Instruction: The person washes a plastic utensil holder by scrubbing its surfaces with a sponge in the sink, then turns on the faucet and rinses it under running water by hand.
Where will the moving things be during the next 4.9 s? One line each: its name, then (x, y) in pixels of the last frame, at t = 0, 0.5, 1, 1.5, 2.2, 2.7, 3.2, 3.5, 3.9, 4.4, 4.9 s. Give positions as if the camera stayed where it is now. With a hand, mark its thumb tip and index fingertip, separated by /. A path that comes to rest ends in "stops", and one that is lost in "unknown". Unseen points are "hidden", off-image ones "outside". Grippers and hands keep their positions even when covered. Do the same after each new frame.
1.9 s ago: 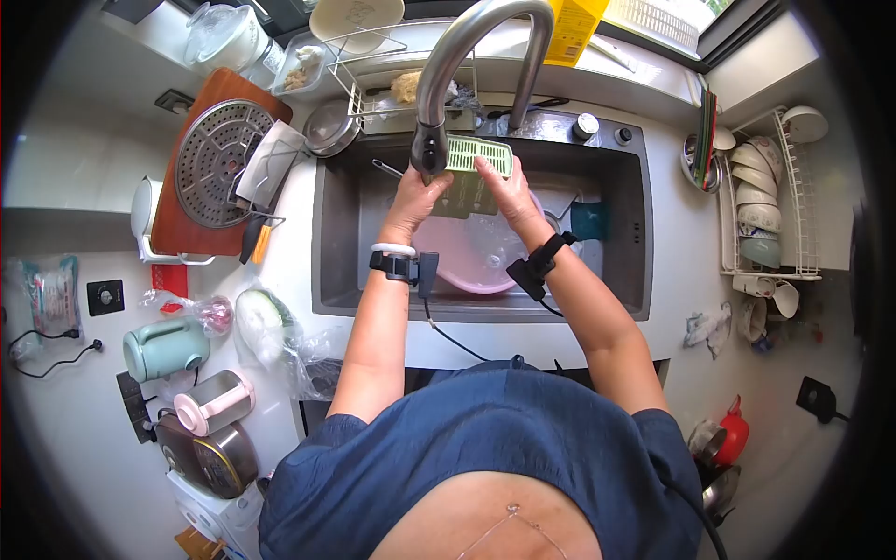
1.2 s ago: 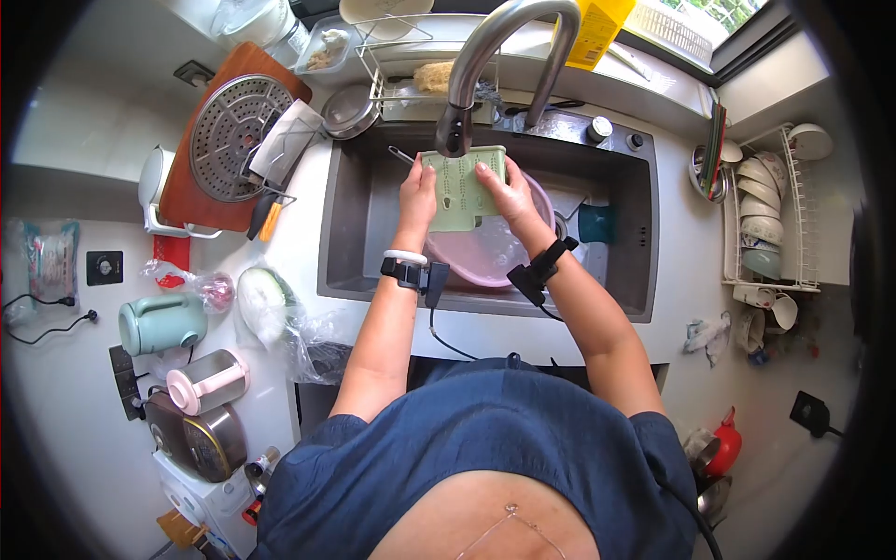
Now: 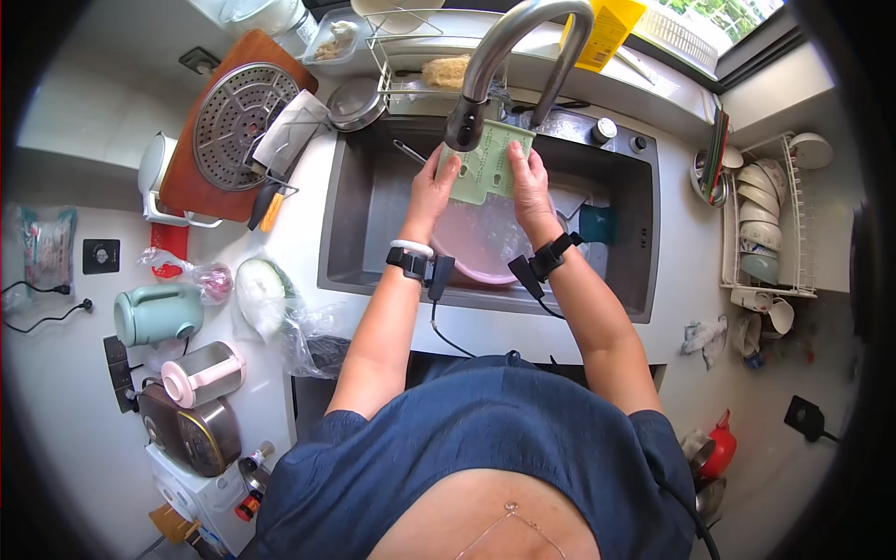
green plastic utensil holder: (487, 161) (490, 172) (465, 170) (457, 174) (493, 158) (474, 172) (433, 168) (459, 165) (475, 149) (438, 152) (445, 153)
left hand: (457, 158)/(451, 145) (469, 180)/(457, 153) (458, 199)/(443, 154) (454, 201)/(438, 152) (485, 178)/(473, 155) (477, 183)/(481, 167) (437, 166)/(426, 158) (435, 144)/(432, 151) (466, 153)/(467, 148) (457, 177)/(457, 170) (460, 183)/(461, 178)
right hand: (515, 145)/(510, 144) (531, 164)/(514, 163) (484, 158)/(491, 150) (480, 143)/(475, 142) (527, 149)/(516, 145) (504, 151)/(497, 143) (455, 164)/(460, 153) (489, 164)/(488, 157) (507, 160)/(517, 143) (455, 153)/(446, 135) (453, 143)/(442, 140)

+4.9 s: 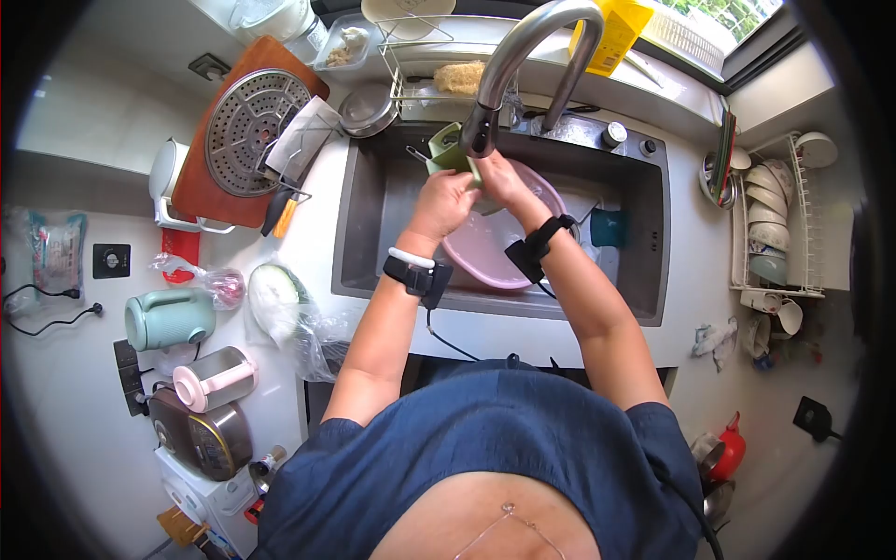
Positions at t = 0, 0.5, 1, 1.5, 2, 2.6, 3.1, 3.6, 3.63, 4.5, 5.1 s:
green plastic utensil holder: (459, 160) (492, 199) (480, 192) (452, 183) (487, 201) (507, 198) (460, 210) (518, 200) (521, 200) (519, 163) (484, 178)
left hand: (475, 189)/(476, 184) (487, 219)/(480, 213) (471, 202)/(486, 182) (466, 196)/(455, 129) (484, 200)/(462, 151) (498, 192)/(493, 157) (456, 204)/(428, 165) (508, 204)/(497, 156) (509, 204)/(498, 157) (484, 164)/(489, 159) (461, 187)/(453, 162)
right hand: (467, 149)/(456, 146) (506, 153)/(505, 154) (510, 155)/(493, 167) (487, 171)/(464, 177) (529, 165)/(515, 186) (546, 163)/(535, 186) (497, 167)/(485, 189) (554, 170)/(551, 196) (554, 171)/(554, 196) (542, 178)/(554, 174) (520, 181)/(521, 173)

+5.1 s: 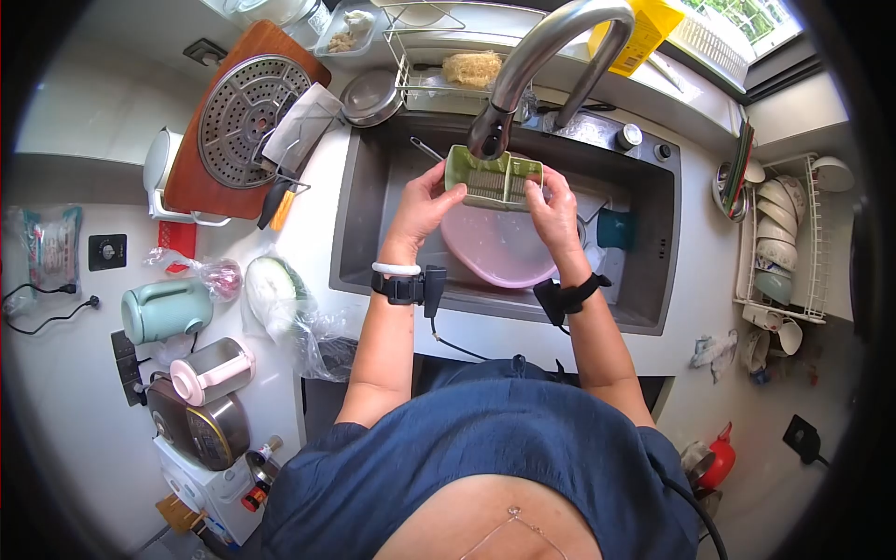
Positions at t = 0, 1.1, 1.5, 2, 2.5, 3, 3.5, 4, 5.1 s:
green plastic utensil holder: (493, 179) (505, 166) (517, 157) (494, 162) (495, 161) (496, 149) (512, 167) (495, 180) (503, 190)
left hand: (467, 189)/(461, 160) (477, 185)/(474, 159) (479, 179)/(478, 161) (452, 150)/(440, 144) (464, 146)/(458, 142) (475, 144)/(445, 141) (457, 150)/(467, 153) (473, 153)/(469, 141) (465, 157)/(464, 153)
right hand: (530, 184)/(532, 175) (518, 196)/(517, 183) (472, 219)/(474, 212) (471, 212)/(465, 193) (476, 222)/(465, 202) (479, 196)/(472, 185) (475, 176)/(484, 182) (477, 154)/(477, 158) (531, 135)/(522, 160)

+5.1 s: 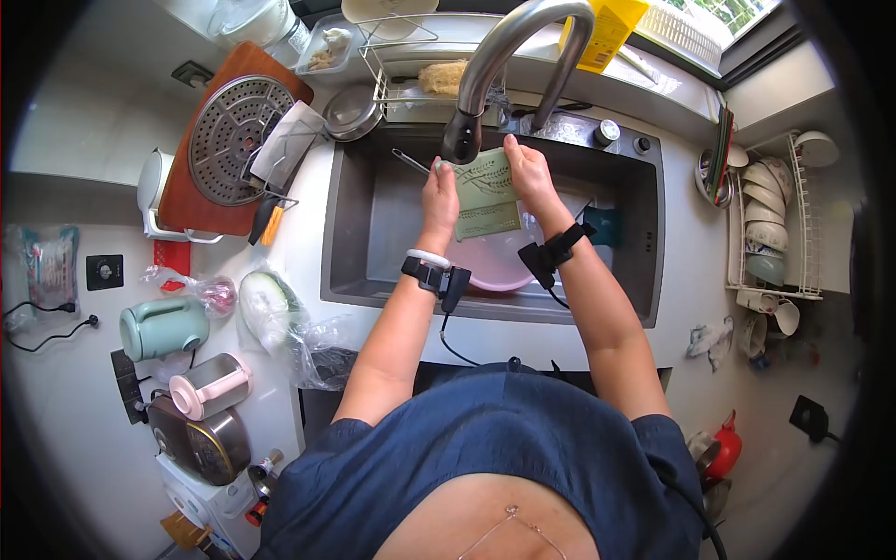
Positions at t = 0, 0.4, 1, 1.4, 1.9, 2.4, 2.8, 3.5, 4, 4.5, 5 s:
green plastic utensil holder: (483, 193) (467, 192) (496, 187) (486, 197) (479, 188) (478, 179) (477, 179) (460, 168) (476, 169) (474, 178) (474, 184)
left hand: (443, 164)/(444, 160) (443, 171)/(424, 155) (482, 182)/(470, 160) (467, 164)/(454, 160) (432, 158)/(444, 162) (428, 152)/(432, 158) (433, 157)/(429, 165) (411, 144)/(415, 154) (432, 144)/(429, 152) (439, 150)/(427, 155) (457, 165)/(426, 163)
right hand: (506, 138)/(499, 162) (499, 140)/(483, 157) (531, 142)/(511, 154) (510, 143)/(505, 161) (442, 190)/(439, 164) (449, 198)/(441, 167) (449, 179)/(449, 160) (479, 210)/(472, 182) (517, 181)/(511, 177) (509, 182)/(503, 199) (531, 222)/(530, 220)

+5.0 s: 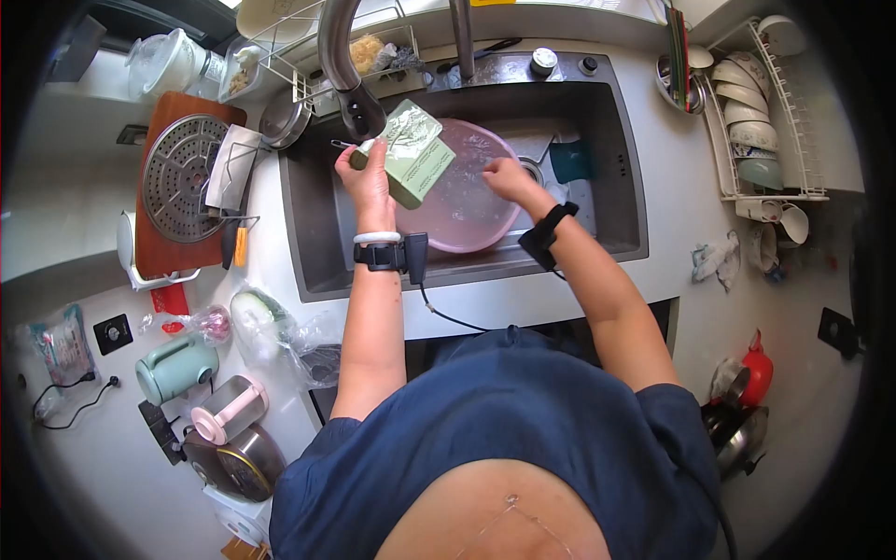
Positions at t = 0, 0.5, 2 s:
green plastic utensil holder: (406, 153) (389, 169) (636, 193)
left hand: (380, 139)/(354, 146) (364, 161)/(339, 169) (618, 159)/(617, 157)
right hand: (484, 174)/(485, 172) (485, 193)/(475, 181) (705, 253)/(721, 246)

